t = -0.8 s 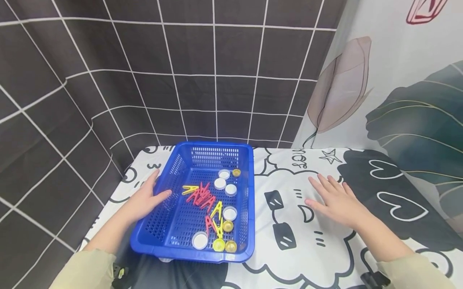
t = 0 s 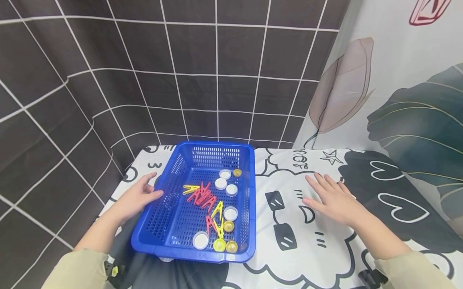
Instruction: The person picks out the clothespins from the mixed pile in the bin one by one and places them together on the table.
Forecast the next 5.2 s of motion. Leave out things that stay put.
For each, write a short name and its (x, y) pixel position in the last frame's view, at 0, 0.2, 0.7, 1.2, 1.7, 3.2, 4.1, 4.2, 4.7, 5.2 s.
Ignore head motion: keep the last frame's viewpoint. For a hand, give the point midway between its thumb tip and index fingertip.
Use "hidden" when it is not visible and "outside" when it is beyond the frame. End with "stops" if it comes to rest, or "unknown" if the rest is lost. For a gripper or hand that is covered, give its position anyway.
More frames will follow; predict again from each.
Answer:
right hand: (310, 189) (308, 188) (303, 185) (301, 186) (297, 185) (267, 191) (238, 196) (235, 196) (224, 199) (215, 208)

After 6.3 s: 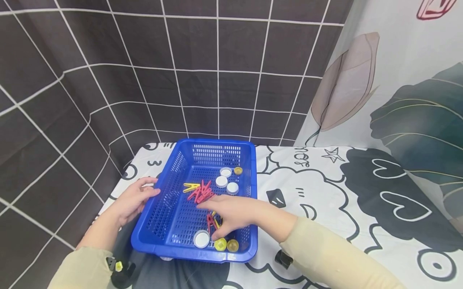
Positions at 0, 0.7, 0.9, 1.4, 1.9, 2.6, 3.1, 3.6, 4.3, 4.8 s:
right hand: (206, 224) (206, 234) (206, 235) (207, 234) (209, 227) stops

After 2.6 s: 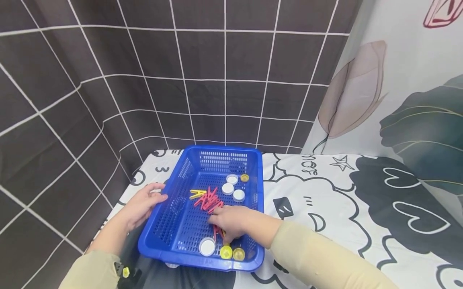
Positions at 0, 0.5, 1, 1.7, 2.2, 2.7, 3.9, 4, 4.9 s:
red clothespin: (218, 230) (218, 230) (218, 230) (218, 230) (218, 230) (216, 231) (217, 235) (218, 235) (216, 219)
right hand: (217, 237) (218, 237) (217, 236) (217, 233) (217, 235) (215, 237) (215, 241) (216, 241) (213, 223)

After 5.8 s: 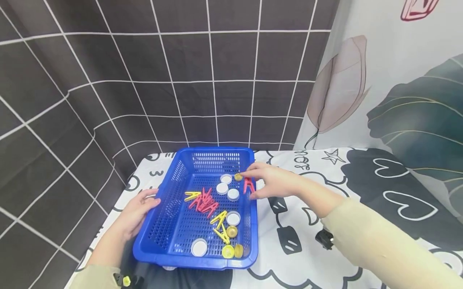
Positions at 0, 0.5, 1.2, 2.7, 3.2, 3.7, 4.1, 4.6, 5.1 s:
red clothespin: (249, 185) (273, 181) (276, 181) (276, 186) stops
right hand: (248, 187) (274, 181) (278, 181) (277, 181) (266, 165) (236, 154) (210, 161) (202, 173) (202, 177)

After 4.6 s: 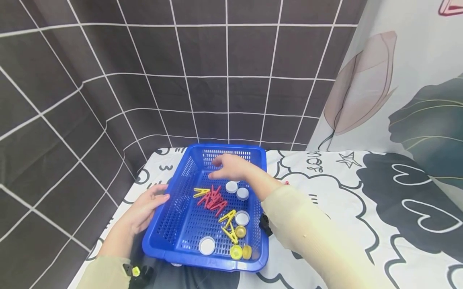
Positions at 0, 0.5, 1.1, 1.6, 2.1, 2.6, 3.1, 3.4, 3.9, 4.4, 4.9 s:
right hand: (213, 171) (212, 175) (207, 190) (211, 197) (211, 201) stops

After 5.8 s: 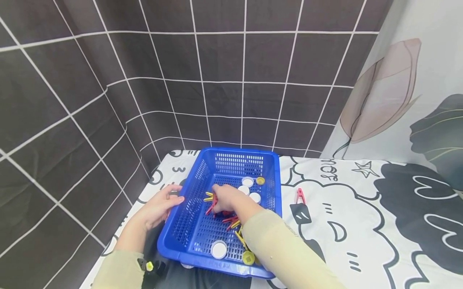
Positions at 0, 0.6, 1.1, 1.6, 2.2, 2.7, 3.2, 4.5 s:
red clothespin: (215, 198) (211, 189) (217, 180) (222, 168) (249, 162) (282, 164) (311, 178) (312, 195)
right hand: (215, 206) (210, 192) (217, 184) (221, 172) (250, 167) (283, 167) (316, 180) (315, 189)

